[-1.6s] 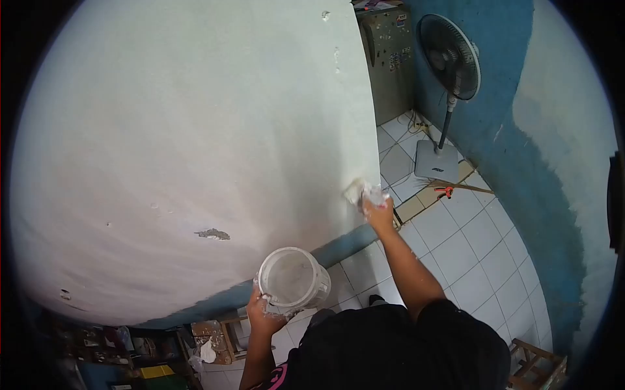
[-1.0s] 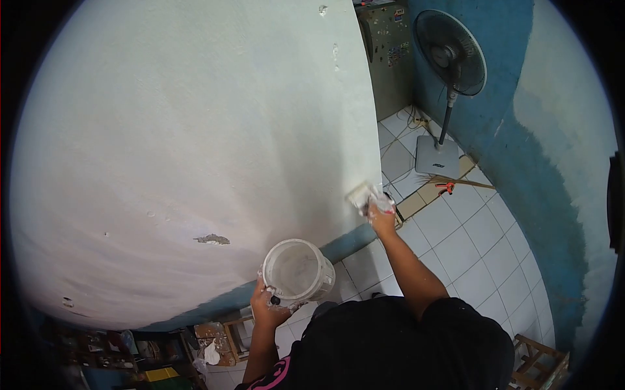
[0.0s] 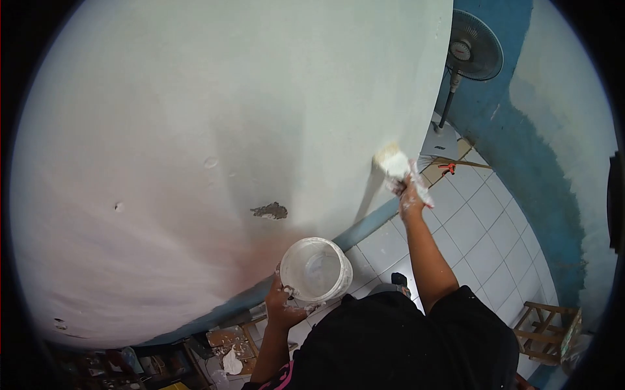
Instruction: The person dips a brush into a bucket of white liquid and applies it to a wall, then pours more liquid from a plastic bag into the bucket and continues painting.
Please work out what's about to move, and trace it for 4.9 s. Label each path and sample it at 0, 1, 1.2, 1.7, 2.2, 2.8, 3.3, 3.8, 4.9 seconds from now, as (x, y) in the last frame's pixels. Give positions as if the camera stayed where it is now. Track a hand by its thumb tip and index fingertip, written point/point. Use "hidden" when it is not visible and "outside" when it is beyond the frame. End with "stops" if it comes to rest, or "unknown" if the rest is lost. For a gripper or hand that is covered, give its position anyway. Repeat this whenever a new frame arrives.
white plastic bucket: (315, 270) (298, 293) (295, 294) (314, 284) (383, 242) (430, 212) (428, 202) (432, 201) (341, 281)
wide paintbrush with red-tipped handle: (401, 172) (389, 114) (374, 183) (422, 116) (475, 67) (495, 37) (484, 104) (424, 207) (334, 283)
left hand: (322, 299)/(302, 278) (305, 323)/(280, 307) (303, 323)/(280, 305) (317, 313)/(296, 294) (383, 278)/(363, 246) (436, 251)/(415, 225) (430, 245)/(414, 219) (430, 244)/(420, 238) (321, 316)/(304, 314)
right hand: (408, 167)/(411, 158) (401, 120)/(393, 97) (380, 178)/(377, 166) (432, 121)/(422, 114) (480, 70)/(469, 67) (492, 49)/(483, 32) (493, 118)/(479, 110) (443, 203)/(425, 201) (352, 288)/(349, 286)

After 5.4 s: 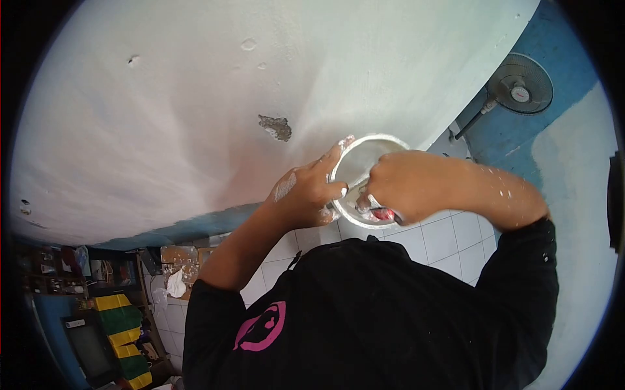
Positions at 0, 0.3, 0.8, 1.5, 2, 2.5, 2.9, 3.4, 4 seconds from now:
white plastic bucket: (373, 181) (392, 167) (418, 166) (416, 172) (403, 184) (402, 187) (402, 189) (359, 213) (333, 256)
wide paintbrush with red-tipped handle: (370, 200) (455, 153) (491, 132) (503, 95) (493, 117) (476, 115) (484, 89) (456, 104) (431, 156)
left hand: (335, 207)/(335, 194) (365, 196)/(362, 178) (402, 192)/(394, 175) (400, 203)/(390, 184) (386, 214)/(377, 196) (383, 217)/(379, 197) (382, 221)/(376, 200) (338, 248)/(331, 225) (314, 288)/(308, 262)
right hand: (398, 211)/(389, 202) (483, 163)/(479, 149) (512, 147)/(508, 134) (514, 115)/(507, 99) (510, 126)/(505, 115) (490, 134)/(486, 124) (496, 116)/(493, 107) (472, 138)/(465, 122) (454, 172)/(451, 165)

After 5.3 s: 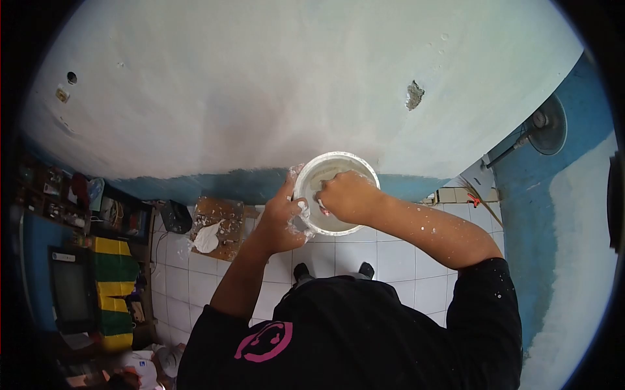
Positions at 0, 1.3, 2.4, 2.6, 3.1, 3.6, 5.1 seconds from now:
white plastic bucket: (337, 193) (447, 187) (488, 146) (500, 148) (515, 144) (488, 153) (482, 156)
wide paintbrush with red-tipped handle: (323, 196) (442, 175) (489, 140) (493, 143) (523, 154) (564, 116) (531, 131)
left hand: (310, 226)/(311, 202) (427, 211)/(435, 187) (480, 170)/(481, 145) (491, 170)/(489, 149) (515, 166)/(510, 142) (489, 176)/(482, 148) (481, 176)/(475, 144)
right hand: (333, 207)/(329, 204) (440, 198)/(437, 182) (492, 158)/(491, 159) (493, 156)/(492, 157) (532, 166)/(525, 156) (568, 148)/(567, 125) (536, 141)/(533, 138)

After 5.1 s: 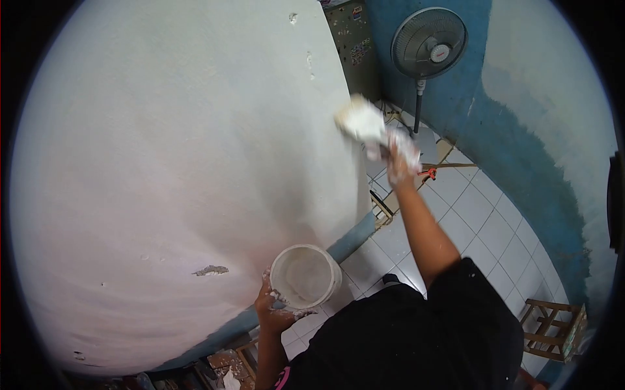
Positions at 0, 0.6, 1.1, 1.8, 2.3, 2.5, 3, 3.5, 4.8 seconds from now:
white plastic bucket: (305, 277) (309, 276) (291, 294) (267, 323) (274, 313) (287, 302) (309, 273) (317, 265) (258, 328)
wide paintbrush with red-tipped handle: (376, 133) (382, 170) (364, 142) (342, 194) (351, 146) (367, 210) (380, 198) (380, 201) (341, 204)
left hand: (313, 308)/(284, 276) (315, 306)/(289, 275) (300, 324)/(275, 294) (275, 350)/(257, 317) (282, 341)/(260, 308) (294, 331)/(263, 293) (317, 299)/(290, 267) (325, 289)/(305, 265) (265, 351)/(246, 323)
right hand: (393, 142)/(388, 135) (390, 171)/(386, 163) (383, 154)/(378, 139) (355, 196)/(355, 183) (375, 161)/(369, 147) (376, 205)/(375, 201) (389, 200)/(388, 196) (390, 203)/(388, 199) (345, 206)/(346, 200)

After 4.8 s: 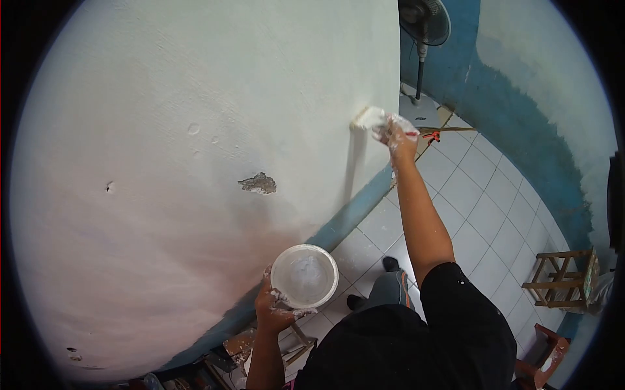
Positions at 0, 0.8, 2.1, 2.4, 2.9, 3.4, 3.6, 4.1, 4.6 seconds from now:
white plastic bucket: (304, 277) (328, 218) (303, 263) (296, 270) (307, 268) (310, 255) (307, 248) (315, 236) (317, 229)
wide paintbrush with red-tipped handle: (383, 124) (384, 136) (325, 265) (291, 262) (308, 250) (325, 245) (355, 173) (360, 166) (357, 143)
left hand: (316, 309)/(286, 273) (337, 246)/(312, 218) (309, 303)/(282, 270) (302, 309)/(281, 275) (315, 302)/(288, 279) (317, 289)/(293, 266) (323, 279)/(294, 259) (331, 269)/(300, 254) (337, 263)/(308, 236)
right hand: (389, 122)/(386, 121) (401, 138)/(397, 136) (336, 277)/(325, 267) (299, 281)/(302, 272) (302, 264)/(313, 257) (321, 242)/(322, 240) (379, 165)/(368, 160) (367, 172)/(366, 163) (379, 148)/(370, 143)

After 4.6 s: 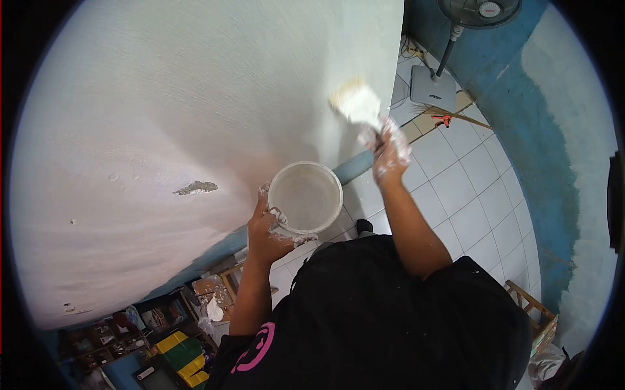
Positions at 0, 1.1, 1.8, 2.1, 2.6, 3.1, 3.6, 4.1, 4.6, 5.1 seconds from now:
white plastic bucket: (305, 198) (264, 227) (263, 237) (259, 236) (262, 236) (266, 226) (269, 218) (269, 228) (274, 231) (277, 232)
wide paintbrush with red-tipped handle: (368, 115) (341, 138) (349, 49) (346, 155) (314, 137) (258, 117) (181, 45) (220, 42) (332, 79) (355, 116)
left hand: (316, 237)/(294, 203) (280, 263)/(253, 229) (270, 272)/(245, 235) (268, 269)/(245, 238) (272, 267)/(246, 241) (284, 260)/(252, 235) (287, 250)/(256, 224) (283, 261)/(255, 233) (282, 265)/(259, 231) (279, 264)/(260, 232)
right hand: (390, 128)/(382, 118) (362, 131)/(355, 128) (373, 87)/(366, 62) (349, 138)/(353, 133) (324, 139)/(322, 127) (273, 128)/(265, 109) (205, 59)/(172, 58) (254, 68)/(234, 65) (353, 103)/(339, 100) (372, 131)/(359, 126)

